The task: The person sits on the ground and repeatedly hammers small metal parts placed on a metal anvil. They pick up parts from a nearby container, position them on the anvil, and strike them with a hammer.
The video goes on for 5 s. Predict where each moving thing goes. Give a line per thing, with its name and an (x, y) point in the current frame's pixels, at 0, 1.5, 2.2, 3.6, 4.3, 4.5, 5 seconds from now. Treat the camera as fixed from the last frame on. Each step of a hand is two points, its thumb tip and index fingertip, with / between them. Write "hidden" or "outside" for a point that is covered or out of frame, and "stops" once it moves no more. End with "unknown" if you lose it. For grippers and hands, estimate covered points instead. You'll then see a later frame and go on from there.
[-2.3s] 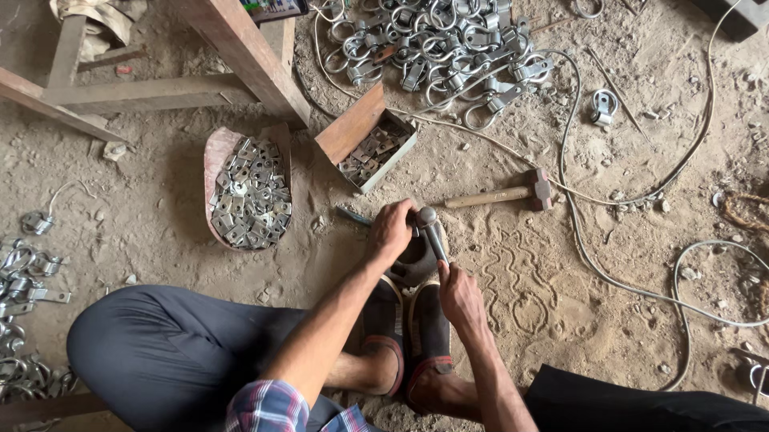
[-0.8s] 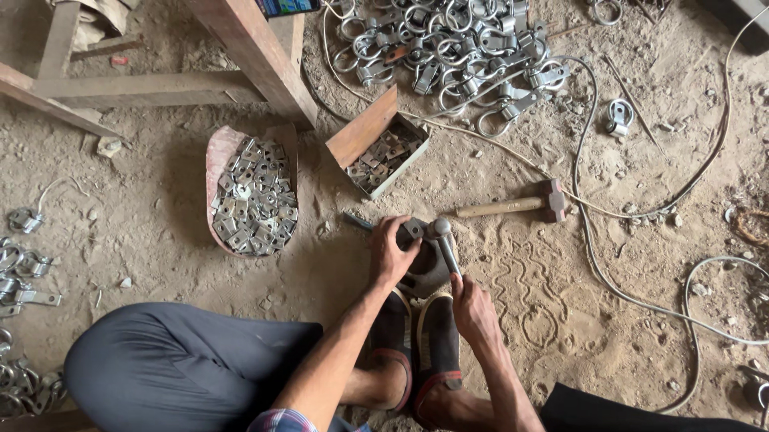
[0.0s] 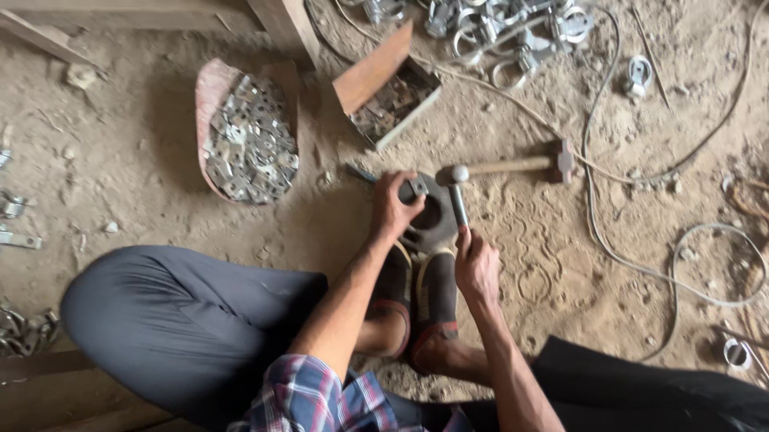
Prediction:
right hand: (465, 230)/(463, 248) (453, 241)/(461, 250) (472, 229)/(467, 244) (464, 230)/(462, 244) (456, 230)/(460, 239) (465, 229)/(466, 246) (458, 231)/(468, 236)

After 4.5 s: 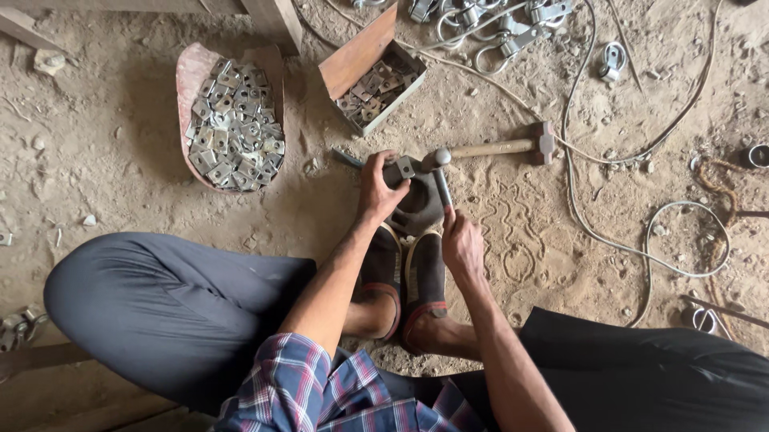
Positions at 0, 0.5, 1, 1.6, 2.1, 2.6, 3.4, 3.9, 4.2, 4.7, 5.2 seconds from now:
ball-peen hammer with metal handle: (445, 190) (441, 186) (442, 184) (440, 183) (443, 184) (443, 185) (419, 190) (431, 185) (427, 187) (430, 189) (440, 191)
left hand: (408, 179)/(395, 153) (411, 176)/(398, 153) (407, 171)/(395, 141) (410, 172)/(397, 147) (407, 177)/(393, 153) (407, 180)/(393, 151) (404, 179)/(395, 152) (413, 184)/(378, 132) (417, 187)/(374, 135) (412, 182)/(389, 146) (398, 165)/(382, 140)
right hand: (449, 209)/(449, 227) (442, 211)/(452, 217) (444, 210)/(453, 219) (444, 211)/(452, 218) (445, 210)/(453, 219) (448, 209)/(450, 227) (423, 214)/(435, 219) (436, 211)/(444, 215) (432, 213)/(443, 211) (440, 215)/(440, 227) (443, 214)/(449, 224)

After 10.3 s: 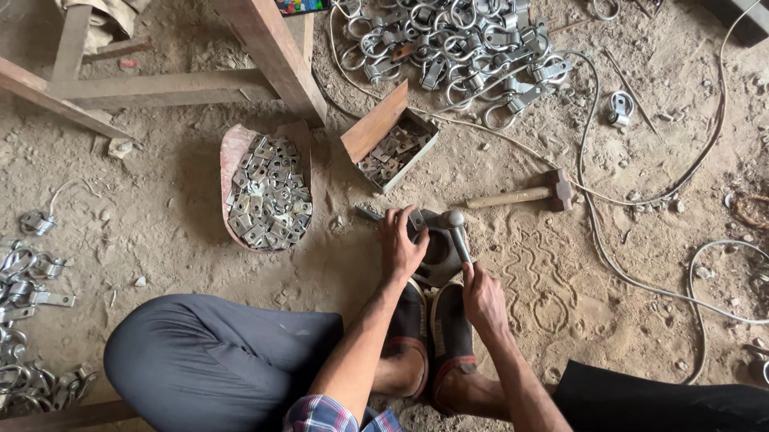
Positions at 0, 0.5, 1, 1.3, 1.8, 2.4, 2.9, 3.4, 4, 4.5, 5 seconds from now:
ball-peen hammer with metal handle: (461, 245) (461, 244) (460, 243) (460, 243) (460, 244) (461, 245) (462, 243) (454, 237) (442, 243) stops
right hand: (466, 270)/(472, 273) (465, 272)/(474, 270) (465, 269)/(472, 272) (465, 268)/(472, 276) (466, 266)/(471, 278) (467, 266)/(472, 279) (466, 266)/(474, 271) (460, 259)/(465, 271) (450, 265)/(458, 274) (447, 265)/(460, 267) (442, 265)/(456, 273)

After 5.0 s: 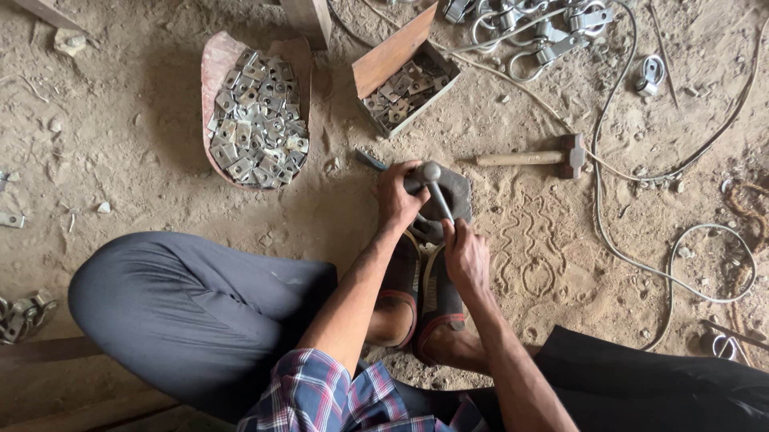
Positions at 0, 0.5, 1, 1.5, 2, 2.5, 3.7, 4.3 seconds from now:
ball-peen hammer with metal handle: (441, 202) (459, 198) (453, 198) (456, 195) (455, 196) (449, 194) (463, 194) (463, 195)
left hand: (427, 190)/(417, 163) (436, 190)/(421, 150) (433, 188)/(428, 169) (434, 180)/(422, 158) (435, 186)/(420, 157) (434, 185)/(419, 156) (438, 184)/(419, 149) (441, 183)/(420, 149)
right hand: (442, 222)/(454, 232) (454, 227)/(467, 220) (456, 223)/(459, 227) (457, 223)/(465, 222) (459, 220)/(464, 231) (454, 220)/(461, 228) (467, 220)/(470, 227) (470, 220)/(469, 231)

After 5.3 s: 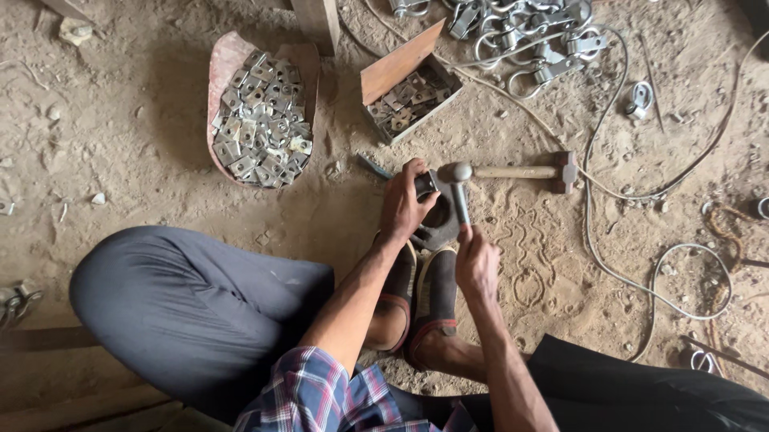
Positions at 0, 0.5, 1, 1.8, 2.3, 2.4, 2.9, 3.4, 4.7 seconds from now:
right hand: (468, 230)/(464, 242) (467, 229)/(467, 235) (467, 231)/(474, 228) (467, 226)/(474, 223) (453, 224)/(459, 229) (458, 221)/(459, 230) (461, 221)/(463, 222) (456, 221)/(461, 223) (460, 233)/(462, 235)

